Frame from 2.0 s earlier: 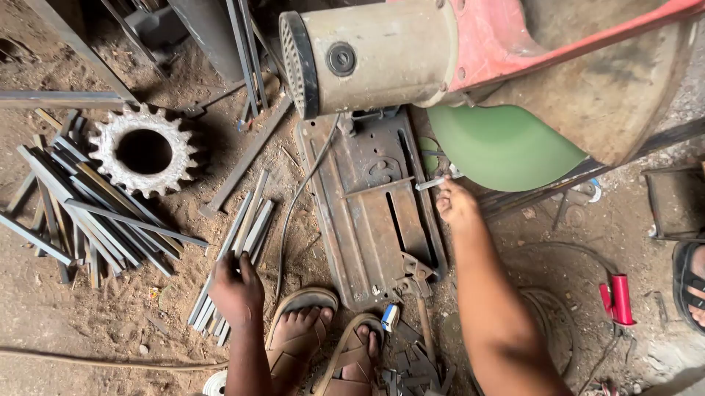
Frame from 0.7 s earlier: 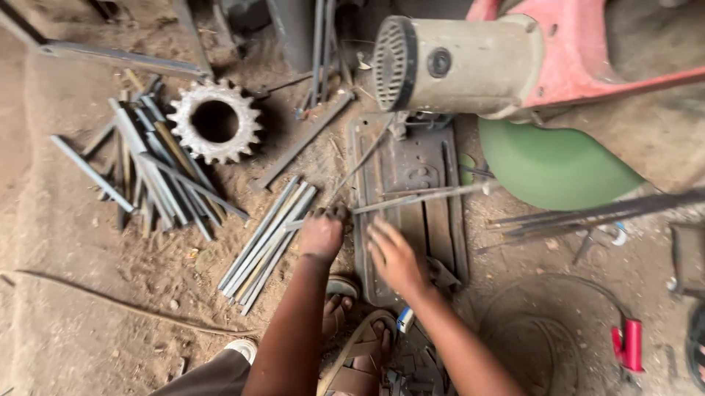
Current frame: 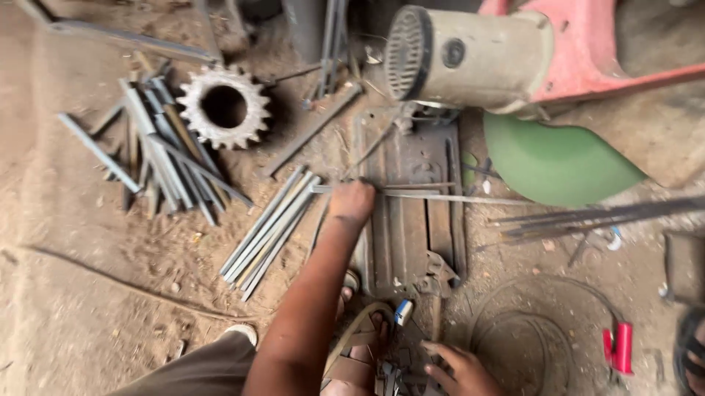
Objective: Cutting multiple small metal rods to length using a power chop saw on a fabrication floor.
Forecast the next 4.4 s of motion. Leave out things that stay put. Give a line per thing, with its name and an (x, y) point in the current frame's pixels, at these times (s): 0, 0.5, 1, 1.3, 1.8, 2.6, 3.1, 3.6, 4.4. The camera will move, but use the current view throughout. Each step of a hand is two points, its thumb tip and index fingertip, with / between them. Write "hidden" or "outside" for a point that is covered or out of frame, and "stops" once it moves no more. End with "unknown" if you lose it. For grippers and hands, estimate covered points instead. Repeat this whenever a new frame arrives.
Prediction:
chop saw head with red handle: (573, 64) (573, 64) (573, 64) (573, 64) (573, 64) (573, 64) (573, 64) (576, 66) (529, 185)
short square steel rod: (377, 191) (378, 192) (381, 193) (380, 192) (381, 191) (379, 192) (388, 189) (395, 189) (378, 179)
long square steel rod with rusty tip: (457, 198) (470, 201) (472, 199) (470, 200) (470, 201) (451, 196) (467, 186) (467, 190) hidden
left hand: (365, 193)/(364, 198) (369, 194)/(368, 200) (367, 194)/(367, 197) (367, 193)/(367, 197) (366, 193)/(366, 197) (358, 193)/(359, 183) (364, 187)/(369, 162) (372, 185)/(372, 163) (377, 183)/(380, 166)
right hand: (427, 364)/(424, 342) (426, 361)/(425, 340) (431, 360)/(431, 339) (429, 359)/(431, 339) (429, 359)/(431, 340) (429, 359)/(429, 339) (492, 331)/(495, 312) (701, 215)/outside (521, 264)/(570, 211)

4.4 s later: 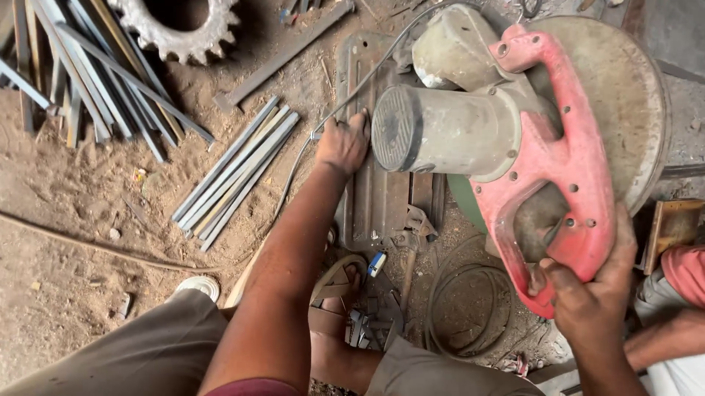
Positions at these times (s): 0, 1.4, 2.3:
chop saw head with red handle: (540, 148) (506, 135) (498, 133)
left hand: (363, 136)/(365, 114) (352, 150)/(346, 130) (350, 148)/(342, 123)
right hand: (551, 260)/(611, 200) (535, 267)/(585, 216) (521, 263)/(568, 217)

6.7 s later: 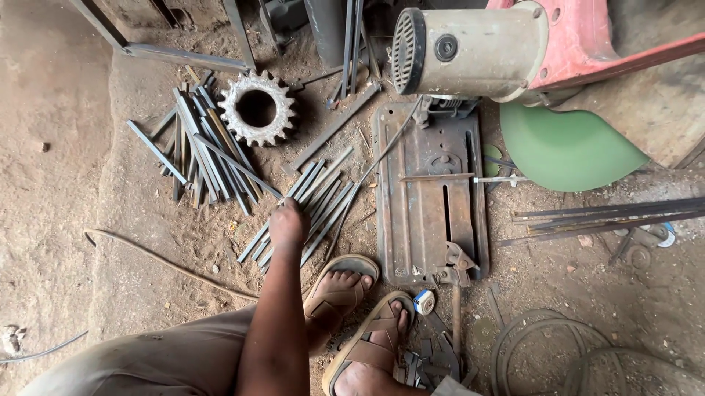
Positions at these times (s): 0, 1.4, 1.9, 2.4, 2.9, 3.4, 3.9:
short square steel rod: (314, 187) (315, 185) (317, 183) (335, 185) (331, 176) (392, 152) (355, 177)
long square steel rod with rusty tip: (501, 179) (501, 179) (501, 179) (501, 179) (515, 172) (464, 183) (445, 171)
left hand: (300, 210)/(291, 212) (324, 211)/(293, 210) (333, 214)/(299, 213) (325, 208)/(305, 211) (331, 193)/(321, 208) (365, 173)/(357, 170) (358, 204)/(361, 202)

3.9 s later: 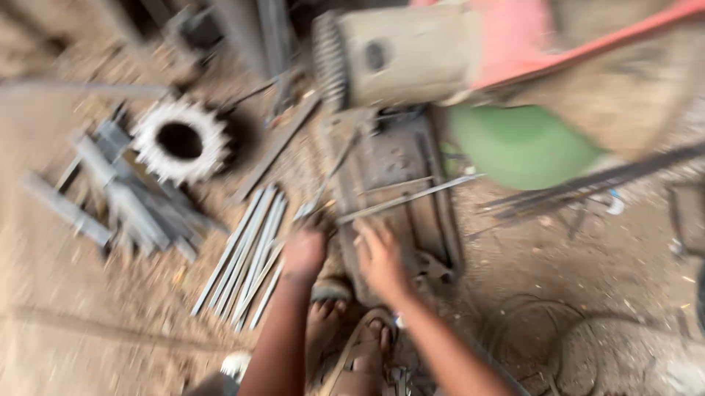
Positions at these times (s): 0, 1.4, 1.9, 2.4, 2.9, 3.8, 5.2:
chop saw head with red handle: (501, 46) (501, 46) (501, 46) (514, 82) (498, 212) (476, 207) (467, 208)
short square steel rod: (314, 209) (343, 229) (357, 221) (361, 219) hidden hidden hidden
long square steel rod with rusty tip: (408, 198) (400, 216) (405, 212) (409, 219) hidden hidden hidden
left hand: (322, 238)/(324, 234) (332, 239)/(333, 245) (332, 224)/(327, 219) (342, 219)/(336, 195) (351, 227)/(347, 203) (336, 233)/(334, 217) (346, 230)/(336, 209)
right hand: (359, 239)/(358, 222) (364, 229)/(358, 221) (369, 252)/(370, 226) (659, 185)/outside (514, 346)/(565, 279) (500, 344)/(548, 287) (496, 340)/(533, 288)

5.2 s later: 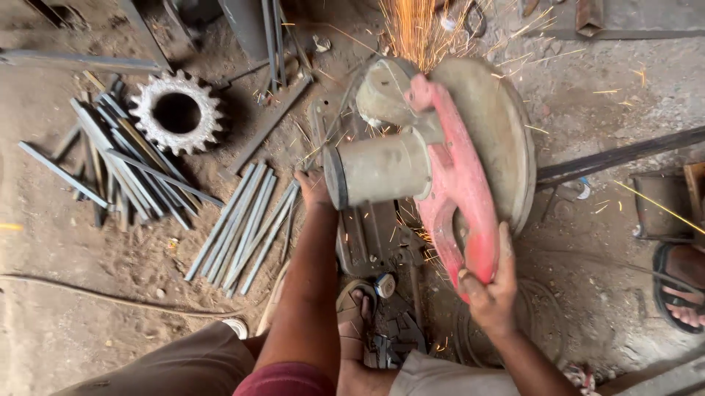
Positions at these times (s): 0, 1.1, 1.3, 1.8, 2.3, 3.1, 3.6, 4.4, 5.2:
chop saw head with red handle: (446, 165) (470, 38) (451, 42) stops
short square steel rod: hidden (254, 201) (253, 194) (314, 212) (418, 225) (432, 257) (435, 249) (447, 251) (441, 250)
long square steel rod with rusty tip: hidden (454, 157) (454, 157) (439, 174) (455, 251) (439, 260) (445, 254) (446, 251) (441, 250)
left hand: (335, 192)/(324, 173) (242, 229)/(230, 223) (250, 217)/(241, 216) (301, 240)/(305, 245) (403, 258)/(401, 256) (424, 276)/(430, 272) (426, 270)/(432, 268) (431, 283)/(439, 273) (427, 280)/(433, 270)
right hand: (469, 273)/(502, 226) outside (694, 92)/(673, 90) (447, 167)/(444, 165) (430, 275)/(431, 264) (418, 291)/(417, 275) (423, 287)/(423, 271) (422, 294)/(427, 282) (419, 288)/(421, 272)

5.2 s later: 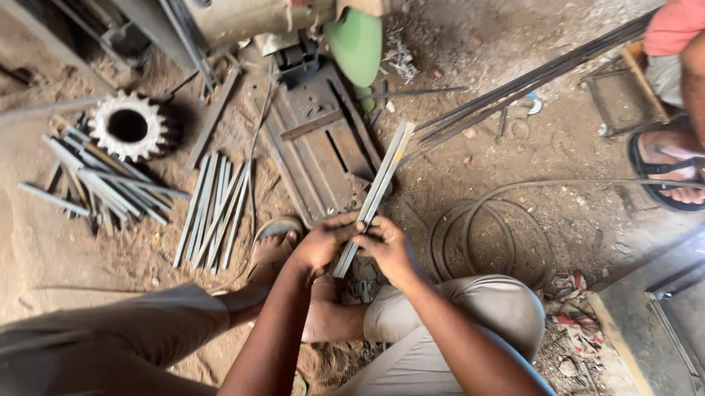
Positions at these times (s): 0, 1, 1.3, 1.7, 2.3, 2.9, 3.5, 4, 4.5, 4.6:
short square steel rod: (369, 198) outside hidden hidden hidden hidden (169, 142) (260, 145) (288, 150) (289, 153)
long square steel rod with rusty tip: (378, 201) (212, 222) hidden hidden hidden hidden hidden hidden hidden hidden
dark square steel rod: (416, 92) (416, 92) (416, 92) hidden hidden hidden (294, 144) (295, 125) (319, 137) (317, 139)
left hand: (358, 227)/(368, 219) outside unknown
right hand: (358, 239)/(360, 225) (193, 238)/(207, 228) (232, 201)/(232, 200) (379, 96)/(377, 98) (409, 113)/(406, 115) (402, 111)/(399, 114) (257, 165)/(257, 170) (359, 193)/(359, 197) (397, 250)/(398, 255) (392, 252)/(396, 255)

